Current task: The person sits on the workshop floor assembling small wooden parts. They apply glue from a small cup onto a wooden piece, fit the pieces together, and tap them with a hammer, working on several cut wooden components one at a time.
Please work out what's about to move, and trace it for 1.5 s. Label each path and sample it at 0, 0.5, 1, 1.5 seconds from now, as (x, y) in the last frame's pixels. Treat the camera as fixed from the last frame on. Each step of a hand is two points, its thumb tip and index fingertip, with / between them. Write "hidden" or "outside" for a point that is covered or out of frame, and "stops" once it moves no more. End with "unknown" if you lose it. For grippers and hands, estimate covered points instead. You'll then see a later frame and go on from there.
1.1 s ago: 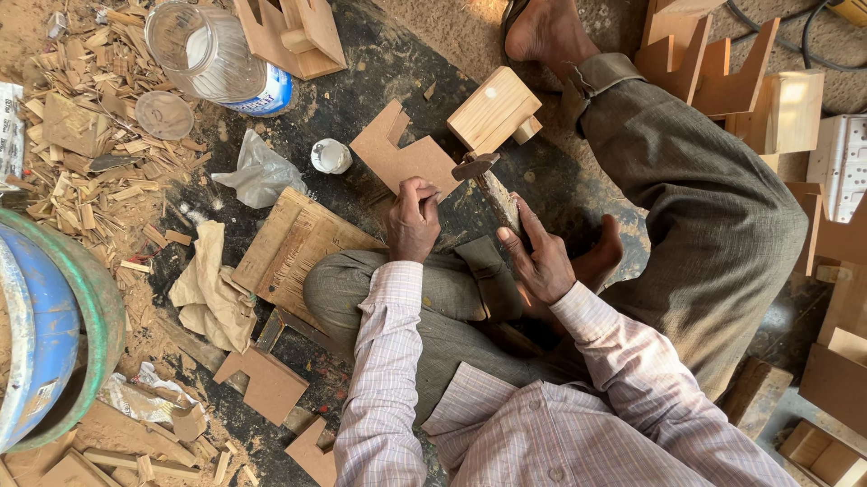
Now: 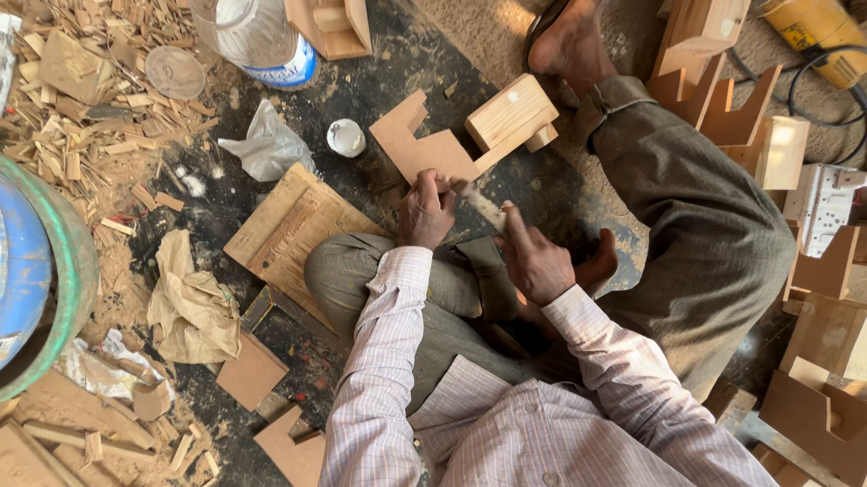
wooden-handled hammer: (484, 206) (500, 197) (483, 204) (508, 201)
left hand: (450, 189)/(439, 178) (435, 184)/(423, 169) (441, 187)/(416, 189) (440, 187)/(417, 192)

